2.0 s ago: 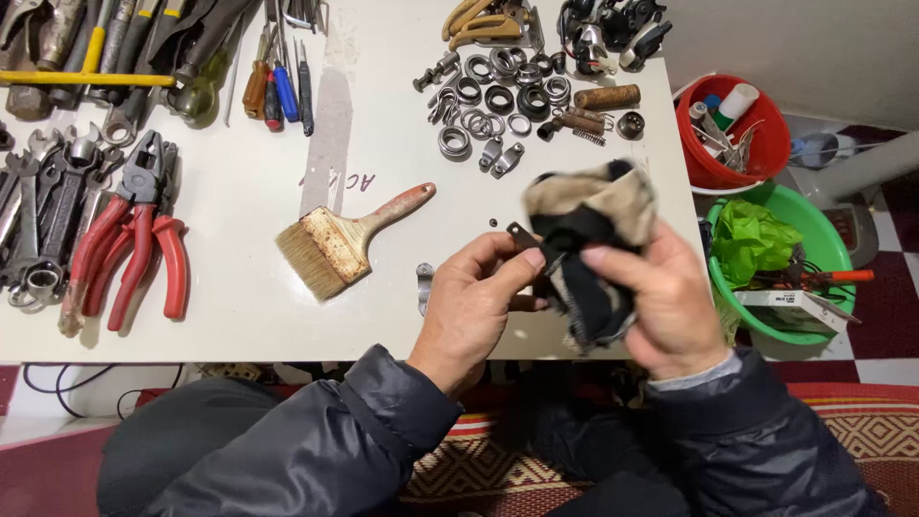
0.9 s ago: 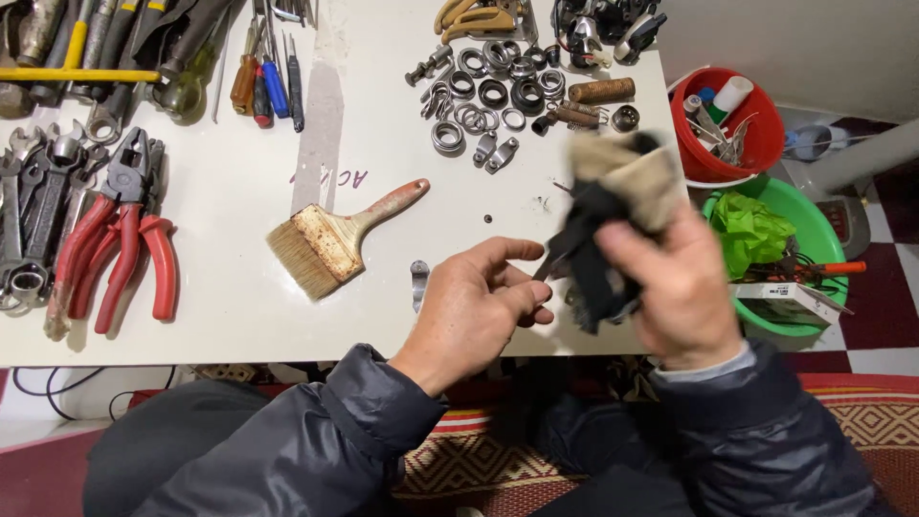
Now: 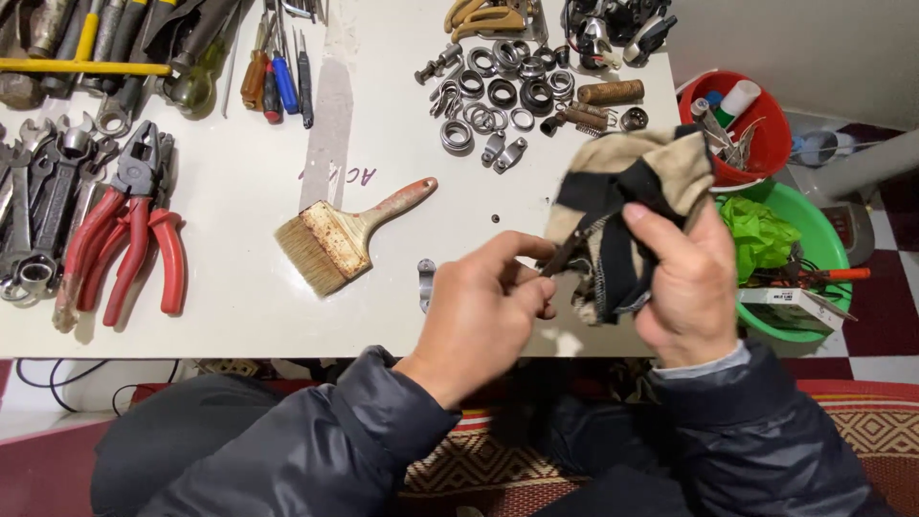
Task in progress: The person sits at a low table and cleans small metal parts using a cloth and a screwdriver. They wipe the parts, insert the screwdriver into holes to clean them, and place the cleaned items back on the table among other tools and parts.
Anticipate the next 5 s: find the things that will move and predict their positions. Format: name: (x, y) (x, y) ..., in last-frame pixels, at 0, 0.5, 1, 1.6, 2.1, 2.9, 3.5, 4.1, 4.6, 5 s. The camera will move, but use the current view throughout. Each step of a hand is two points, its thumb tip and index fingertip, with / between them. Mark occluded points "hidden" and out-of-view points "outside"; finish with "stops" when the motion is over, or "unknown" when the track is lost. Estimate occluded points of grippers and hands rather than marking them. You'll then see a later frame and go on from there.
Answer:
black and beige cloth: (626, 213) (580, 254) (585, 257) (586, 250) (580, 267) (698, 239) (600, 260) (598, 232) (481, 269) (470, 274)
dark metal clamp half: (563, 253) hidden hidden hidden hidden hidden hidden (516, 248) (448, 238) (407, 232)
left hand: (549, 285)/(557, 259) (541, 310)/(551, 290) (557, 291)/(566, 299) (552, 277)/(565, 261) (533, 249)/(534, 218) (557, 287)/(556, 273) (547, 289)/(542, 265) (517, 264)/(517, 242) (424, 214)/(433, 184) (406, 231)/(411, 226)
right hand: (629, 212)/(646, 163) (580, 270)/(569, 234) (593, 265)/(582, 221) (585, 249)/(588, 204) (564, 266)/(574, 240) (573, 259)/(576, 220) (576, 263)/(570, 209) (595, 215)/(599, 182) (471, 315)/(482, 266) (463, 326)/(466, 277)

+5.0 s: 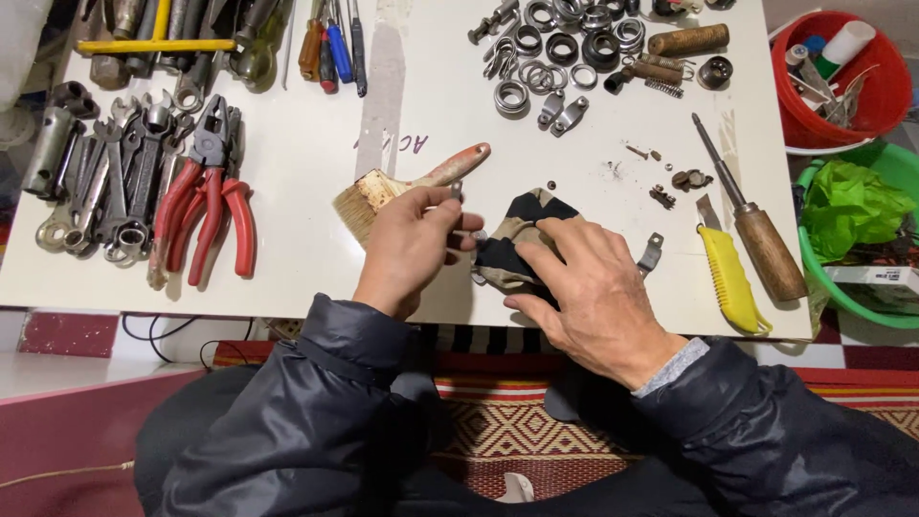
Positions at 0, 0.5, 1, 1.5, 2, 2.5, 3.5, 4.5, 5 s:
black and beige cloth: (523, 241) (531, 246) (603, 238) stops
dark metal clamp half: (457, 201) (453, 227) (510, 233) (571, 245) (576, 244) hidden hidden hidden hidden
silver metal clamp half: (650, 254) (650, 254) (652, 259) (647, 259) (649, 239) (602, 245) (597, 244) (593, 254) (594, 257)
left hand: (456, 200)/(461, 196) (450, 235)/(445, 231) (516, 241)/(513, 233) (569, 257)/(570, 253) (576, 261)/(572, 253) (590, 256)/(585, 250) (600, 246)/(591, 236) (598, 252)/(592, 244) (597, 249)/(589, 245)
right hand: (513, 299)/(518, 248) (530, 252)/(535, 224) (667, 258)/(664, 237) (651, 263)/(642, 250) (645, 254)/(653, 234) (601, 270)/(608, 249) (606, 252)/(604, 251) (598, 255)/(599, 252) (597, 255)/(600, 251)

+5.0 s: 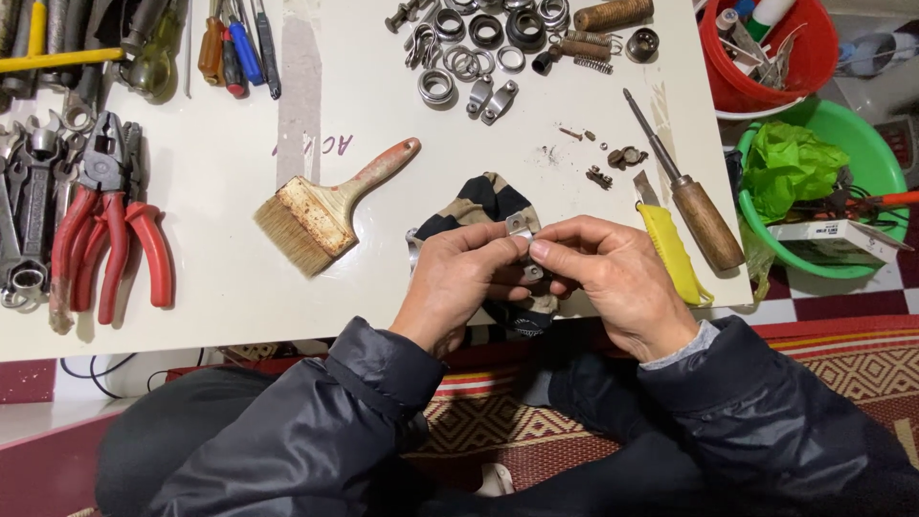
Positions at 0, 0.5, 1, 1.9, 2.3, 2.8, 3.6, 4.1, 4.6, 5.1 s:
black and beige cloth: (485, 230) (485, 230) (496, 229) (461, 240) (489, 259) stops
silver metal clamp half: (526, 248) (523, 247) (468, 196) (436, 172) (454, 194) (461, 211) (474, 213) (478, 211) (483, 215) (486, 218)
small dark screw: hidden hidden hidden (490, 165) (490, 165) (493, 172) (499, 184) (476, 193) (484, 201) (480, 203)
left hand: (528, 241)/(525, 235) (524, 241)/(524, 234) (468, 192)/(470, 178) (427, 166)/(431, 151) (453, 190)/(454, 174) (470, 207)/(468, 194) (481, 206)/(479, 194) (482, 209)/(483, 192) (478, 214)/(485, 199) (482, 217)/(489, 207)
right hand: (529, 246)/(534, 241) (531, 246)/(531, 240) (494, 277)/(490, 235) (469, 295)/(473, 228) (498, 177)/(496, 161) (489, 167)/(486, 161) (501, 187)/(501, 160) (484, 197)/(480, 188) (496, 207)/(491, 196) (487, 204)/(478, 198)

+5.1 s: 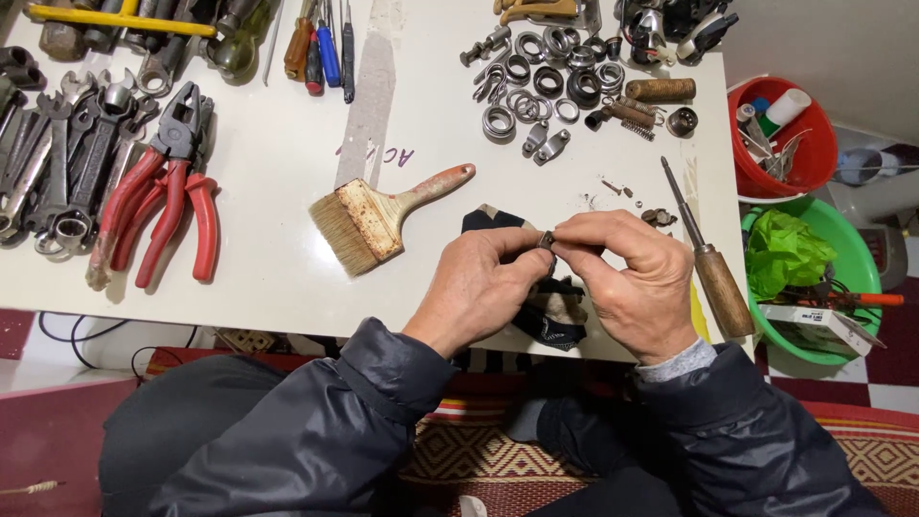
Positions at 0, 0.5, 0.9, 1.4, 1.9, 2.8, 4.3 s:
silver metal clamp half: (546, 253) (545, 256) (547, 266) (548, 263) (549, 261) (550, 259) (563, 261)
small dark screw: (549, 238) (546, 245) (551, 250) (549, 250) (552, 248) (555, 244) (570, 243)
left hand: (547, 252)/(547, 243) (551, 255)/(552, 247) (551, 259)/(556, 253) (554, 264)/(556, 254) (558, 260)/(554, 250) (555, 263)/(557, 249) (565, 259)/(559, 233)
right hand: (556, 240)/(554, 234) (555, 245)/(549, 241) (559, 249)/(555, 241) (558, 250)/(558, 241) (557, 250)/(553, 237) (561, 252)/(562, 237) (577, 250)/(583, 233)

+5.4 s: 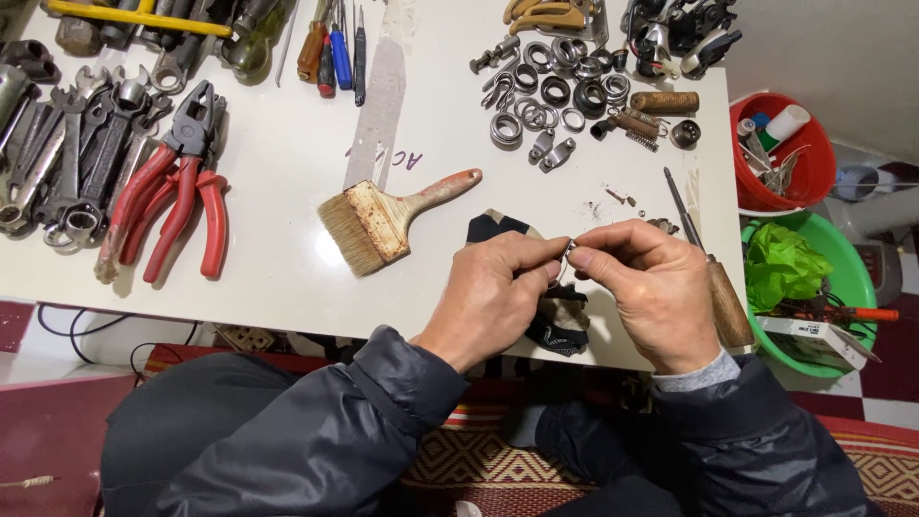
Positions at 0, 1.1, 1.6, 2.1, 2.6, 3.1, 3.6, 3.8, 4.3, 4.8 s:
silver metal clamp half: (563, 267) (561, 259) (577, 253) (563, 236) (531, 214) (519, 219) (525, 224) stops
small dark screw: (572, 247) (566, 239) (582, 233) (570, 218) (536, 201) (533, 204) (538, 211) stops
wooden-handled screwdriver: (708, 261) (708, 261) (713, 263) (745, 257) (666, 309) (664, 307) (651, 326) stops
left hand: (556, 263)/(569, 239) (565, 248)/(568, 245) (583, 246)/(583, 237) (567, 232)/(569, 220) (532, 215)/(536, 207) (528, 218)/(528, 201) (533, 225)/(533, 205) stops
right hand: (573, 249)/(581, 235) (689, 261)/(700, 251) (731, 298)/(747, 272) (778, 304)/(770, 286) (715, 368)/(715, 324) (705, 364)/(719, 322) (678, 369)/(670, 362) (672, 367)/(656, 332) (665, 384)/(682, 366) (686, 353)/(665, 387)

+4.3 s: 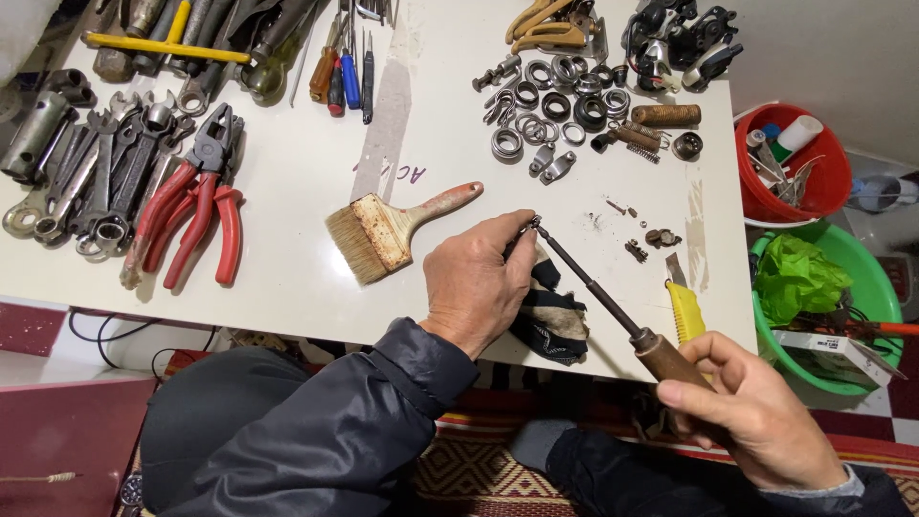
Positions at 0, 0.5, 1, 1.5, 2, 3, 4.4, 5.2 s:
silver metal clamp half: (520, 236) (520, 236) (523, 236) (523, 236) (524, 238) (520, 217) (581, 271) (601, 325)
small dark screw: (536, 223) (536, 224) (539, 222) (538, 222) (540, 223) (523, 209) hidden (618, 306)
wooden-handled screwdriver: (645, 340) (646, 340) (642, 344) (642, 344) (646, 348) (719, 288) (731, 273) (731, 273)
left hand: (528, 234)/(530, 217) (529, 236)/(532, 218) (532, 235)/(534, 218) (532, 236)/(534, 219) (534, 239)/(535, 220) (529, 222)/(527, 212) (562, 257)/(572, 252) (603, 307)/(612, 310)
right hand: (661, 391)/(679, 374) (681, 361)/(662, 395) (668, 371)/(644, 389) (662, 388)/(674, 380) (684, 372)/(654, 394) (719, 323)/(719, 304) (680, 299)/(685, 253) (626, 313)/(615, 292)

